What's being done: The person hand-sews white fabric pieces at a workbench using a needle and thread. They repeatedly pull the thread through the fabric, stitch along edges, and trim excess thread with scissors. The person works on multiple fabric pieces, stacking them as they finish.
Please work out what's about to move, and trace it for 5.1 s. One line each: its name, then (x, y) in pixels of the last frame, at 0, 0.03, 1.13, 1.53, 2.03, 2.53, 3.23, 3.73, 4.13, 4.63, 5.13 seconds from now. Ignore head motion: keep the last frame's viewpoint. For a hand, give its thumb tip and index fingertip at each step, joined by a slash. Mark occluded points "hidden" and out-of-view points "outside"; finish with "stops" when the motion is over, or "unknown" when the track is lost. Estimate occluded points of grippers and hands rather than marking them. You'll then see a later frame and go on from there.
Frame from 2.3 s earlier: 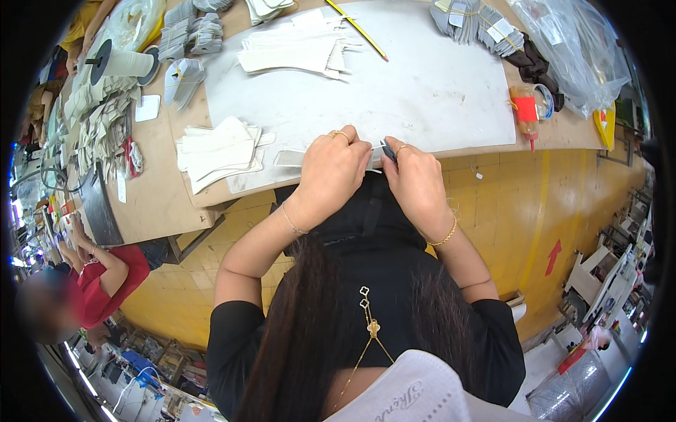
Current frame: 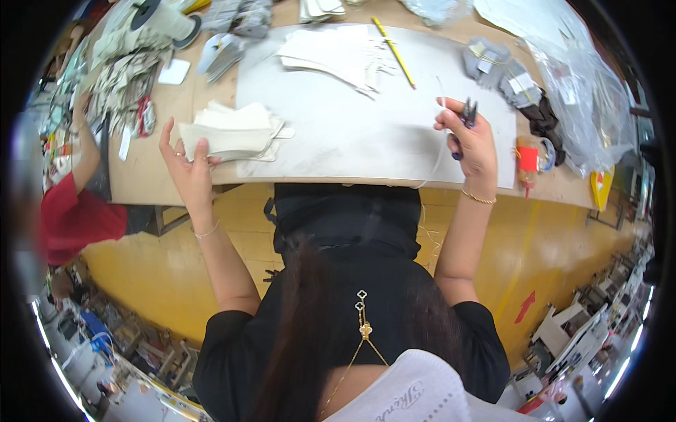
dark thread snips: (466, 122) (467, 123) (352, 121) (351, 122) (395, 154) (390, 150) (386, 147) (434, 165) (430, 167) (427, 131) (435, 134)
white fabric piece: (225, 140) (223, 141) (337, 153) (338, 153) (338, 151) (337, 152) (344, 148) (354, 155) (353, 155) (372, 154) (384, 153)
long thin white tape: (439, 158) (439, 158) (330, 132) (332, 132) (368, 157) (368, 157) (370, 156) (407, 170) (406, 170) (442, 181) (447, 180)
left hand: (207, 137)/(174, 119) (207, 139)/(174, 118) (328, 159)/(328, 142) (327, 159)/(328, 143) (327, 158)/(331, 132) (323, 162)/(350, 144) (350, 178)/(366, 155) (350, 180)/(364, 156) (347, 177)/(384, 161) (374, 162)/(404, 143) (385, 149)/(409, 134)
right hand: (443, 111)/(438, 102) (443, 112)/(439, 105) (334, 131)/(342, 139) (333, 132)/(344, 140) (374, 156)/(381, 166) (371, 155)/(382, 162) (374, 155)/(385, 163) (415, 170)/(429, 182) (413, 170)/(425, 179) (423, 134)/(433, 130) (431, 137)/(436, 130)

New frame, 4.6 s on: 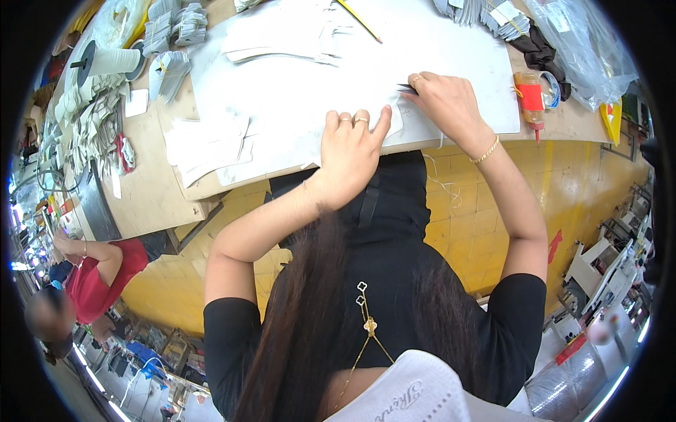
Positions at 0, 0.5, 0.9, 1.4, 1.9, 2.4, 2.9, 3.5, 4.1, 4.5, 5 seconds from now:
dark thread snips: (411, 90) (420, 91) (411, 137) (406, 136) (379, 85) (377, 106) (373, 119) (367, 138) (335, 122) (362, 133) (375, 138)
white fabric piece: (357, 129) (371, 124) (364, 135) (364, 136) (355, 125) (362, 126) (361, 124) (359, 125) (328, 117) (324, 115) (330, 118)
long thin white tape: (440, 141) (445, 140) (402, 111) (402, 111) (423, 146) (353, 102) (355, 106) hidden hidden (336, 109) (347, 117)
left hand: (360, 137)/(388, 109) (369, 120)/(392, 98) (373, 118)/(388, 95) (392, 103)/(386, 89) (342, 109)/(352, 91) unknown
right hand: (407, 95)/(417, 87) (417, 95)/(421, 87) (413, 135)/(406, 115) (416, 135)/(403, 110) (379, 93)/(369, 73) (357, 106)/(371, 101) (374, 116)/(366, 103) (377, 131)/(368, 112) (349, 115)/(337, 99) (368, 128)/(352, 115) (379, 132)/(367, 118)

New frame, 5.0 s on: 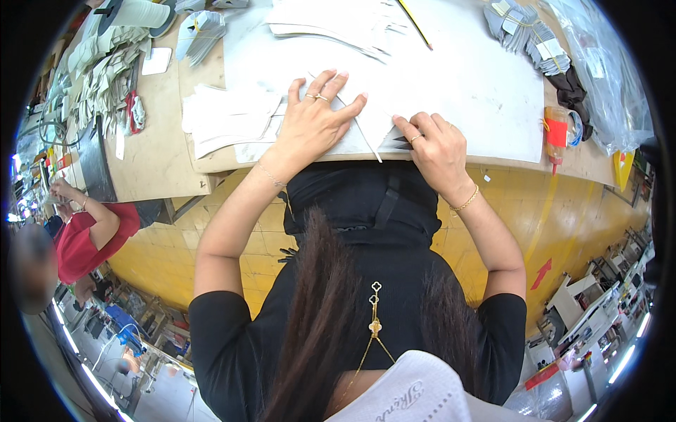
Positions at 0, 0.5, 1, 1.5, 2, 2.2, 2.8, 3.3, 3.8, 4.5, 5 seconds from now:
dark thread snips: (405, 141) (409, 144) (422, 151) (410, 145) (454, 95) (433, 65) (457, 89) (471, 106) (568, 155) (391, 104) (369, 123)
white fabric piece: (361, 112) (364, 113) (348, 125) (341, 134) (324, 21) (332, 21) stops
white fabric piece: hidden hidden hidden hidden hidden hidden (216, 114) (232, 102) (229, 108) (356, 124) (349, 124)
long thin white tape: (381, 115) (391, 126) (401, 137) (395, 137) (436, 136) (428, 135) (430, 120) (455, 119) (502, 162) (365, 103) (350, 99)
left hand: (342, 116)/(364, 97) (349, 115)/(370, 98) (351, 119)/(349, 115) (347, 127)/(348, 126) (387, 70)/(387, 32) (418, 115)/(416, 110) (302, 102)/(298, 92) (217, 111)/(196, 103) (229, 118)/(223, 113) (351, 132)/(349, 112) (353, 132)/(347, 111)
right hand: (410, 136)/(400, 120) (413, 141)/(399, 119) (415, 154)/(420, 133) (406, 146)/(408, 130) (434, 96)/(435, 78) (413, 59)/(414, 33) (425, 72)/(424, 69) (458, 74)/(453, 65) (569, 139)/(569, 125) (372, 101)/(372, 95) (370, 120)/(365, 106)

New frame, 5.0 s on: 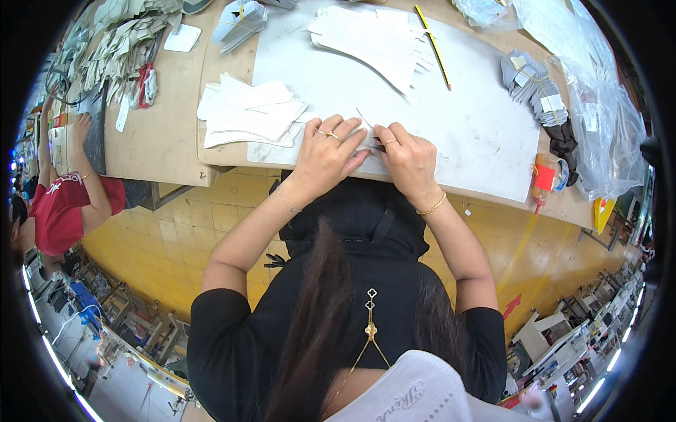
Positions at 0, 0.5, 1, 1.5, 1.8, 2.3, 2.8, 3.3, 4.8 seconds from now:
dark thread snips: (379, 146) (379, 144) (404, 180) (408, 182) (407, 182) (402, 161) (419, 172) (425, 163) (395, 119)
white fabric piece: (363, 143) (363, 143) (367, 146) (369, 143) (369, 143) (357, 128) (364, 136) (367, 139) (367, 152)
long thin white tape: (365, 120) (367, 122) (385, 146) (393, 152) (393, 151) (386, 139) (403, 149) (410, 154) (432, 167)
left hand: (362, 152)/(362, 131) (362, 151)/(361, 132) (360, 150)/(370, 126) (352, 150)/(381, 143) (354, 153)/(386, 145) (355, 153)/(377, 128) (358, 157)/(379, 133) (367, 158)/(392, 141) (364, 136)/(369, 116)
right hand: (380, 143)/(378, 129) (382, 143)/(378, 129) (408, 175)/(399, 157) (413, 176)/(405, 157) (413, 176)/(406, 156) (406, 160)/(398, 144) (427, 169)/(413, 150) (421, 163)/(421, 150) (403, 112)/(381, 102)

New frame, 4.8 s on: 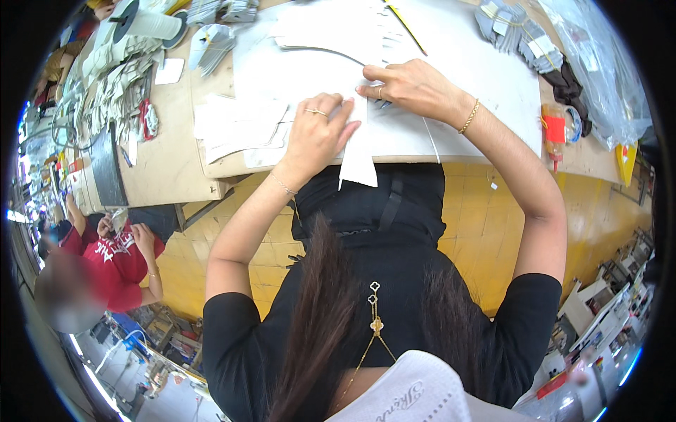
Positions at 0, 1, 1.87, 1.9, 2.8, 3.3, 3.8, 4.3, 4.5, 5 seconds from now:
dark thread snips: (382, 99) (388, 74) (391, 80) (391, 79) (389, 116) (385, 132) (379, 140) (376, 141) (348, 120) (386, 159)
white fabric piece: (357, 137) (369, 131) (367, 136) (366, 135) (364, 130) (365, 128) (362, 128) (355, 121) (339, 122) (348, 121)
long thin white tape: (431, 139) (369, 78) (383, 97) (383, 97) (370, 110) (370, 112) hidden hidden hidden (360, 122)
left hand: (354, 122)/(354, 102) (348, 125)/(357, 112) (350, 130)/(359, 117) (350, 131)/(359, 117) (351, 128)/(361, 113) (352, 125)/(359, 112) (352, 124)/(359, 108) (338, 111)/(337, 85) (338, 115)/(343, 88) (339, 119)/(345, 96)
right hand: (388, 90)/(364, 85) (381, 74)/(381, 63) (381, 90)/(390, 84) (381, 92)/(390, 85) (373, 118)/(378, 105) (380, 132)/(378, 116) (380, 138)/(374, 121) (380, 137)/(369, 118) (360, 119)/(349, 104) (387, 160)/(375, 138)

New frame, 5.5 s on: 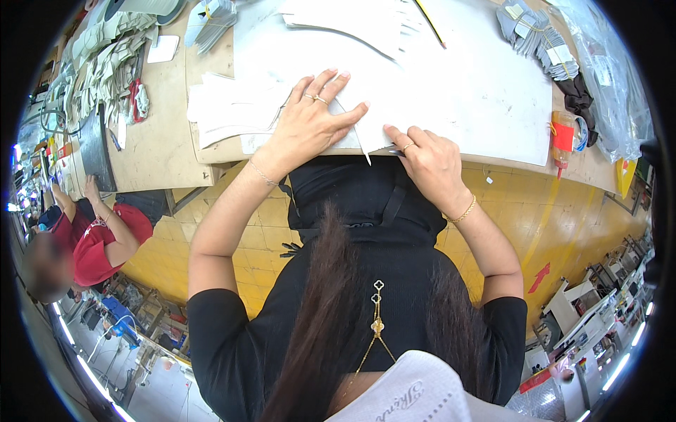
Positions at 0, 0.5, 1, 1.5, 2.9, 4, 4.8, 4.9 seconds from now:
dark thread snips: (398, 151) (403, 157) (433, 160) (411, 158) hidden hidden hidden hidden
white fabric piece: (361, 111) (362, 113) (367, 114) (349, 136) (339, 13) stops
long thin white tape: (382, 123) (397, 136) (411, 148) (392, 145) (410, 218) (311, 207) (304, 183) (318, 177)
left hand: (342, 123)/(365, 105) (343, 126)/(370, 108) (362, 128)/(368, 110) (356, 135)/(353, 134) (335, 271)/(361, 256) (153, 356)/(167, 352) (60, 290)/(59, 283) (49, 275)/(46, 262)
right hand: (402, 153)/(388, 127) (409, 157)/(395, 132) (420, 163)/(427, 140) (407, 160)/(413, 145) (449, 171)/(450, 166) (438, 132)/(438, 127) (460, 146)/(461, 143) (487, 170)/(488, 169)

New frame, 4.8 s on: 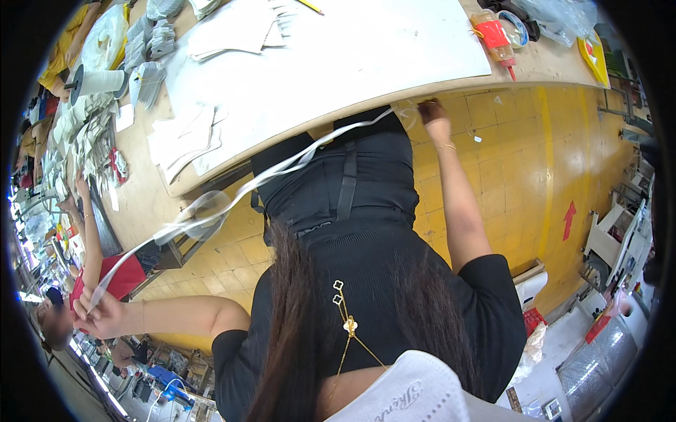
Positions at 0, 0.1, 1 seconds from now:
long thin white tape: (254, 185) (262, 174) (267, 137)
left hand: (75, 326)/(73, 319) (68, 319)/(63, 308) (34, 226)/(34, 213)
right hand: (422, 110)/(423, 108) (461, 124)/(461, 122) (483, 149)/(484, 145)

